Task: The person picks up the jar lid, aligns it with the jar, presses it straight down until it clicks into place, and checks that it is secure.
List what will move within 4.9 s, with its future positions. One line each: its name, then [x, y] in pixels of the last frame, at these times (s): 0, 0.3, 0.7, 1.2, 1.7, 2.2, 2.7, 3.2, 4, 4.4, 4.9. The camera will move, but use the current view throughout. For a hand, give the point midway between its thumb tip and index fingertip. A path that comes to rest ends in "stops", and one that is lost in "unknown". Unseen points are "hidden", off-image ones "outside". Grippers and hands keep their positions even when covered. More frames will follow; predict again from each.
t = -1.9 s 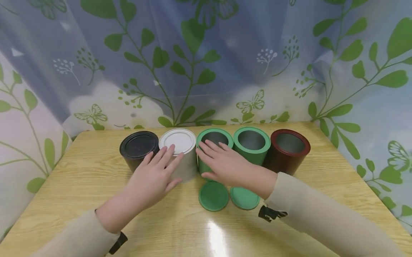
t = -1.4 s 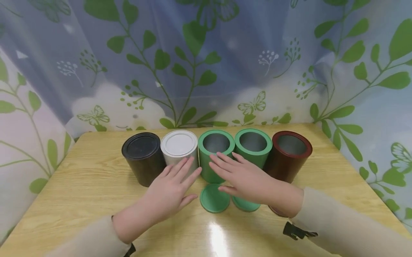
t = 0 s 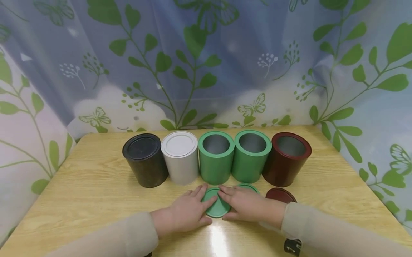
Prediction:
green jar lid: [216, 203] [217, 203] [217, 202] [215, 200] [214, 192] [215, 186] [215, 182] [216, 173] [216, 154] [215, 146] [215, 143]
left hand: [215, 204] [215, 203] [214, 203] [212, 200] [212, 195] [212, 189] [212, 184] [213, 176] [216, 160] [216, 150] [215, 146]
right hand: [220, 200] [218, 200] [218, 200] [216, 198] [216, 191] [217, 185] [218, 182] [219, 176] [220, 158] [219, 149] [217, 146]

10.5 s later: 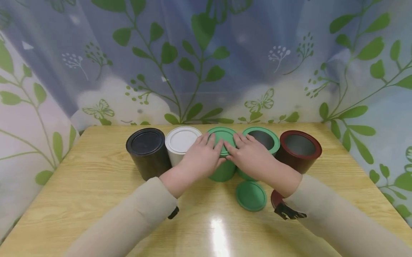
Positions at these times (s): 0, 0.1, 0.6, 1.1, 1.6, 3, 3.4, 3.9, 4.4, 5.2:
left hand: [223, 149] [223, 149] [225, 148] [228, 148] [228, 147] [221, 149] [227, 159] [232, 173] [237, 185] [244, 197]
right hand: [225, 150] [225, 150] [226, 149] [227, 150] [225, 146] [226, 147] [233, 154] [249, 169] [254, 184] [254, 195]

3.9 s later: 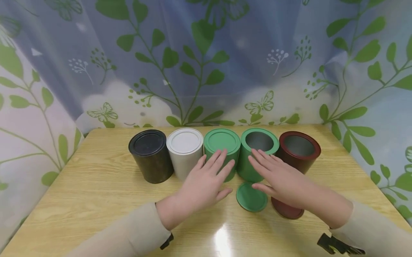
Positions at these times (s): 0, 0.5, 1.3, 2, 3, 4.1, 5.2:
green jar lid: [252, 196] [252, 196] [252, 197] [251, 199] [256, 184] [260, 149] [259, 142]
left hand: [231, 173] [237, 186] [244, 197] [246, 199] [253, 186] [257, 153] [258, 143]
right hand: [248, 169] [253, 184] [254, 196] [251, 199] [259, 188] [262, 153] [260, 144]

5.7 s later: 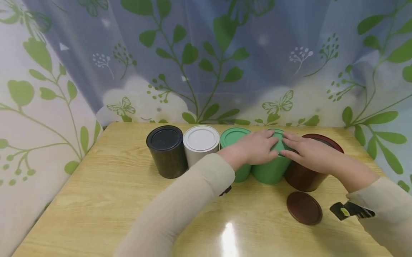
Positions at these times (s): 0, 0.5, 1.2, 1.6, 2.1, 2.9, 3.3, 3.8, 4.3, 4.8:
left hand: [276, 144] [277, 144] [273, 144] [276, 152] [276, 150] [276, 154] [278, 153] unknown

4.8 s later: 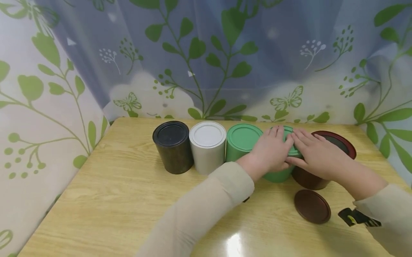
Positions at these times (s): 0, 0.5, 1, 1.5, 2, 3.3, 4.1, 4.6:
dark red jar lid: [312, 206] [312, 206] [312, 206] [312, 206] [312, 206] [307, 208] [313, 195] [328, 177]
left hand: [287, 149] [285, 148] [284, 147] [282, 166] [284, 187] [300, 209] [305, 196] [319, 180]
right hand: [283, 147] [283, 149] [283, 148] [286, 147] [296, 171] [300, 207] [310, 199] [326, 182]

